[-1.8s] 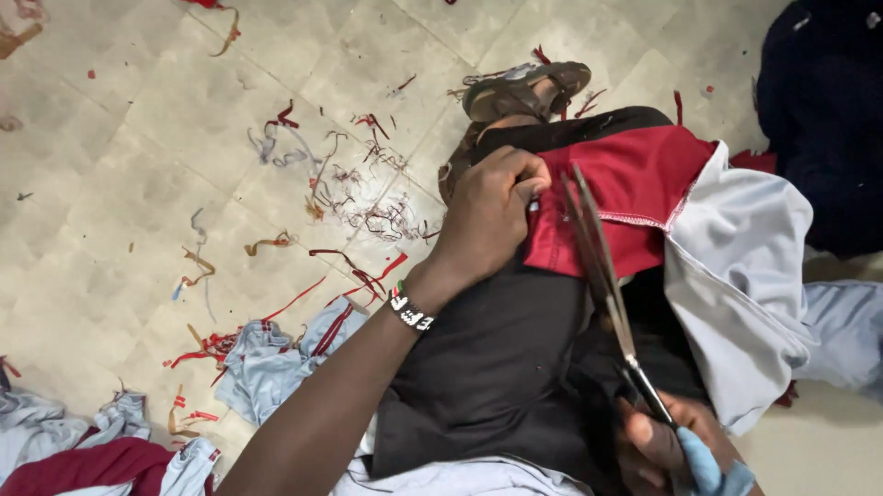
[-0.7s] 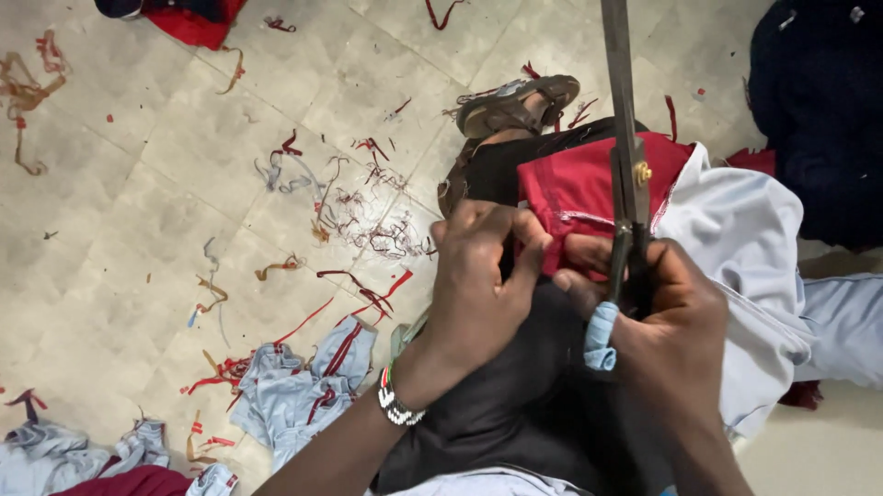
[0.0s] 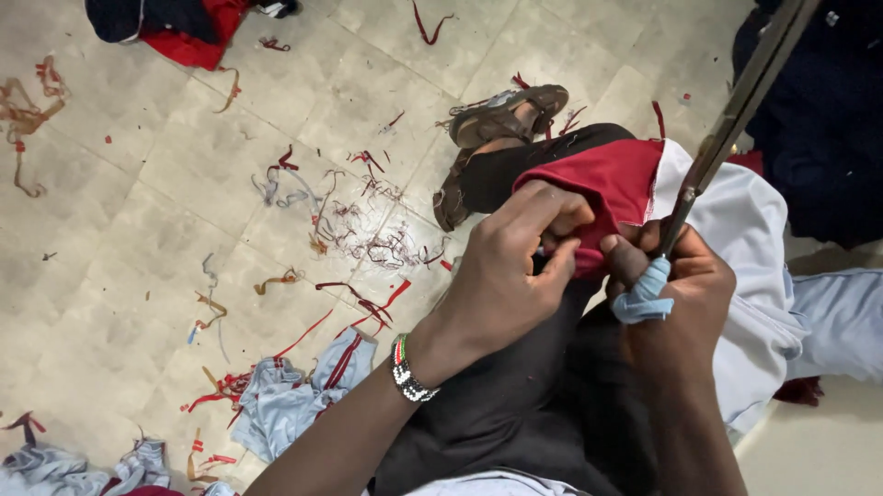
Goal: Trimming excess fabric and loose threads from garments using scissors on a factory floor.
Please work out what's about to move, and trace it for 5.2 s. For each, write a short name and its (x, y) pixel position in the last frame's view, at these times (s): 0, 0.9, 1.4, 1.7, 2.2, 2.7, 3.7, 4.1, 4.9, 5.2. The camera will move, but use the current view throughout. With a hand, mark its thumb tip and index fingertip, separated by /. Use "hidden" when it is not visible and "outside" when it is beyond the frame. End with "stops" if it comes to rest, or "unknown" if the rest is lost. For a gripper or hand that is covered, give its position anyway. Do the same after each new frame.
large tailor's scissors with cloth-wrapped handle: (708, 158) (701, 159) (733, 147) (721, 134) (703, 137) (696, 136) (693, 278) (692, 275) (705, 129) (726, 222)
light grey shirt with red sleeves and collar: (697, 231) (708, 237) (703, 219) (722, 218) (724, 219) (722, 218) (693, 238) (690, 235) (735, 198) (705, 215)
left hand: (569, 249)/(586, 215) (474, 165)/(448, 180) (542, 216)/(589, 165) (561, 234)/(584, 202) (549, 212)/(564, 213) (560, 225)/(570, 216) (546, 206)/(554, 202) (544, 209)/(560, 205) (573, 224)/(580, 210) (569, 210)/(580, 241)
right hand: (613, 249)/(641, 249) (610, 230)/(630, 239) (637, 226)/(662, 225) (634, 222)/(655, 219) (628, 223)/(645, 217) (625, 223)/(637, 211) (740, 373)/(773, 353) (751, 345)/(782, 343) (627, 239)/(664, 237) (616, 324)/(668, 316)

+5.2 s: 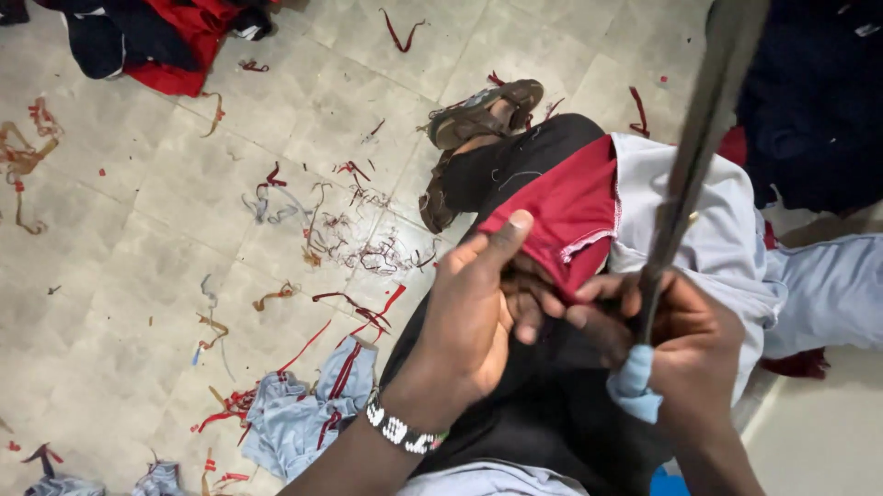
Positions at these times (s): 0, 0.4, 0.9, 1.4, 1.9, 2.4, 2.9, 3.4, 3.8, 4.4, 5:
large tailor's scissors with cloth-wrapped handle: (673, 218) (626, 260) (679, 316) (611, 306) (591, 299) (585, 300) (584, 302) (599, 311) (595, 316) (588, 309) (598, 320)
light grey shirt with red sleeves and collar: (648, 214) (654, 217) (688, 220) (655, 225) (652, 229) (645, 230) (627, 234) (638, 227) (639, 235) (647, 236) (646, 240)
left hand: (518, 222)/(535, 251) (542, 226)/(540, 178) (588, 243)/(583, 126) (548, 281)/(533, 163) (540, 287)/(528, 192) (541, 296)/(528, 198) (505, 242)/(511, 204) (529, 280)/(521, 189) (523, 285)/(512, 199) (536, 301)/(524, 214) (539, 297)/(535, 206)
right hand: (583, 327)/(631, 315) (593, 354)/(617, 336) (637, 409)/(673, 395) (594, 404)/(642, 384) (568, 406)/(618, 376) (567, 404)/(614, 392) (573, 401)/(622, 391) (578, 417)/(629, 391) (577, 426)/(626, 401) (570, 416)/(617, 395) (575, 426)/(627, 398)

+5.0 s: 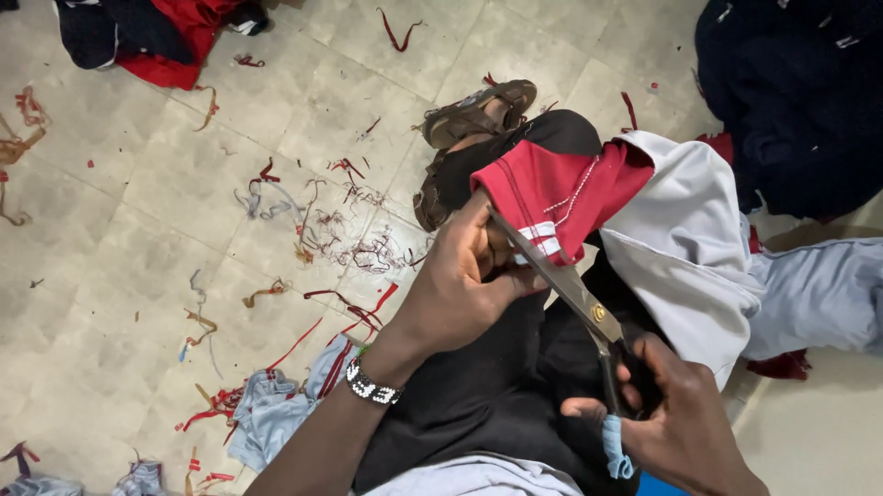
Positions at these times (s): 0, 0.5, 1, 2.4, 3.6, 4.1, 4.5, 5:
large tailor's scissors with cloth-wrapped handle: (596, 314) (594, 314) (610, 314) (615, 328) (615, 317) (627, 320) (642, 319) (643, 319)
left hand: (542, 285)/(541, 194) (527, 271)/(539, 212) (551, 293)/(546, 198) (557, 294)/(559, 235) (560, 286)/(563, 231) (559, 268)/(568, 240) (571, 255)/(579, 232) (583, 277)/(591, 261)
right hand: (570, 417)/(623, 392) (573, 415)/(623, 404) (591, 410)/(637, 403) (594, 431)/(635, 421) (587, 417)/(638, 404) (597, 420)/(645, 409) (613, 417)/(662, 407) (612, 423)/(663, 401)

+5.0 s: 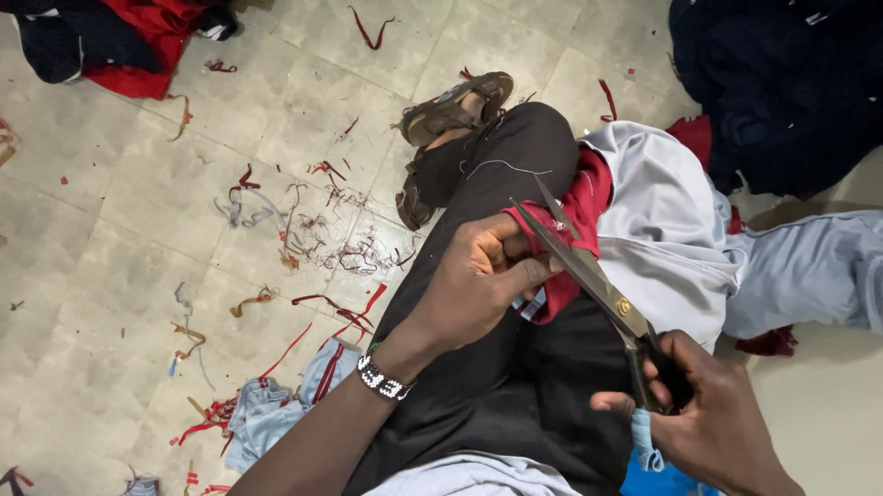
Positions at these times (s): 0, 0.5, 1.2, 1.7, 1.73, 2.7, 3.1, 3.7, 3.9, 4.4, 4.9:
large tailor's scissors with cloth-wrapped handle: (622, 307) (606, 303) (687, 222) (694, 214) (698, 213) (813, 259) (789, 285) (803, 289) (722, 260) (699, 252) (746, 212)
light grey shirt with red sleeves and collar: (635, 227) (634, 230) (626, 226) (618, 219) (618, 219) (709, 270) (682, 271) (690, 257) (718, 226) (718, 223) (707, 201)
left hand: (556, 270)/(563, 254) (547, 282)/(556, 267) (551, 241)/(558, 227) (430, 171)/(389, 116) (468, 189)/(435, 124) (690, 428)/(681, 395) (639, 150)/(628, 150) (630, 136)/(640, 139) (638, 136)/(645, 137) (646, 149)/(654, 146) (647, 164)/(652, 157)
right hand: (598, 412)/(646, 386) (589, 404)/(644, 398) (641, 302)/(690, 313) (650, 289)/(694, 301) (653, 288)/(696, 298) (746, 321)/(740, 314) (749, 342)/(726, 330) (726, 353)/(736, 370) (726, 343)/(712, 357) (725, 321)/(698, 342) (677, 283)/(727, 291)

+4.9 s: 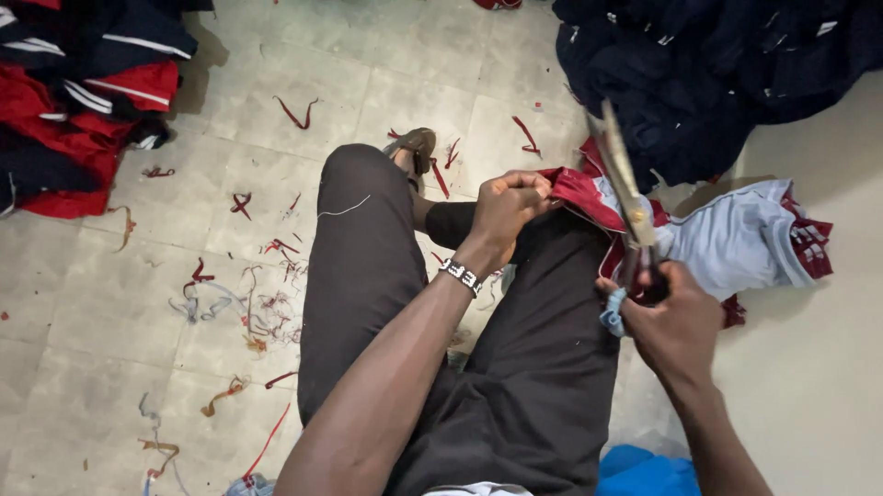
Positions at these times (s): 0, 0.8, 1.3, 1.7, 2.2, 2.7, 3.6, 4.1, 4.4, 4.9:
large tailor's scissors with cloth-wrapped handle: (636, 216) (844, 76) (523, 67) (500, 128) (534, 286) (485, 283) (542, 152) (536, 108) (639, 83) (692, 75)
light grey shirt with red sleeves and collar: (607, 214) (656, 216) (527, 224) (490, 215) (514, 225) (518, 222) (511, 219) (511, 220) (555, 230) (561, 230)
left hand: (548, 193)/(550, 186) (559, 166)/(568, 147) (418, 210)/(404, 152) (408, 206)/(407, 156) (376, 206)/(381, 200) (379, 212)/(384, 207) (395, 153)/(389, 157) (469, 195)/(438, 135) (459, 203)/(470, 180) (470, 211)/(494, 187)
right hand: (600, 289)/(644, 286) (740, 163)/(757, 162) (495, 153)/(536, 147) (488, 240)/(518, 231) (574, 365)/(576, 356) (519, 358)/(536, 361) (512, 251)/(560, 238) (532, 218)/(540, 193) (592, 206)/(616, 195) (636, 176)/(649, 170)

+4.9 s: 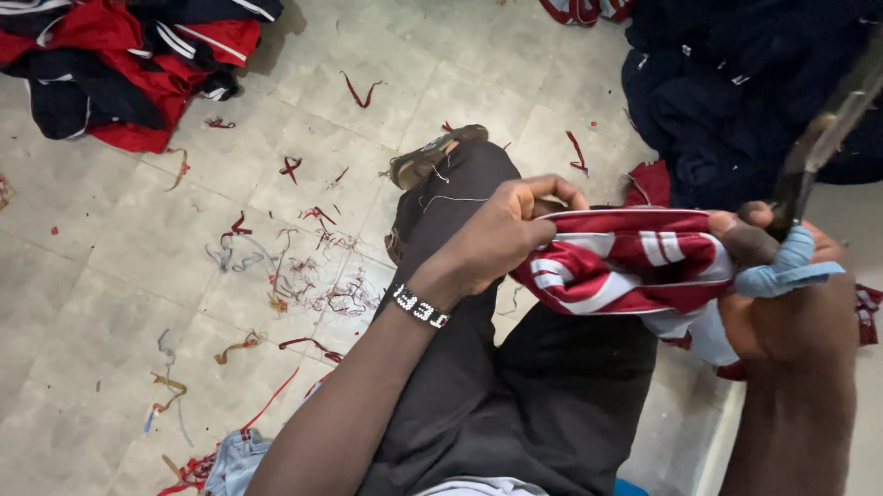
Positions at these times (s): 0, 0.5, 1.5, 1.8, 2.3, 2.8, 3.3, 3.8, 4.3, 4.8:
large tailor's scissors with cloth-wrapped handle: (817, 141) (758, 163) (826, 242) (837, 244) (824, 237) (801, 229) (811, 107) (663, 187) (694, 194) (675, 192)
light grey shirt with red sleeves and collar: (635, 269) (666, 278) (656, 291) (660, 292) (651, 283) (650, 279) (662, 255) (600, 257) (630, 261) (633, 267)
left hand: (550, 235)/(581, 216) (665, 250)/(680, 223) (447, 113)/(458, 124) (349, 105)/(362, 101) (449, 201)/(427, 158) (341, 247)/(326, 218) (615, 302)/(620, 255) (554, 232)/(548, 248) (592, 271)/(590, 230) (592, 264)/(610, 246)
right hand: (731, 230)/(746, 227) (713, 227)/(711, 227) (734, 294)/(754, 298) (746, 299)/(769, 305) (744, 297)/(755, 296) (733, 282)/(739, 286) (706, 180)/(725, 184) (611, 269)/(646, 264) (633, 259)/(651, 268) (623, 246)/(637, 261)

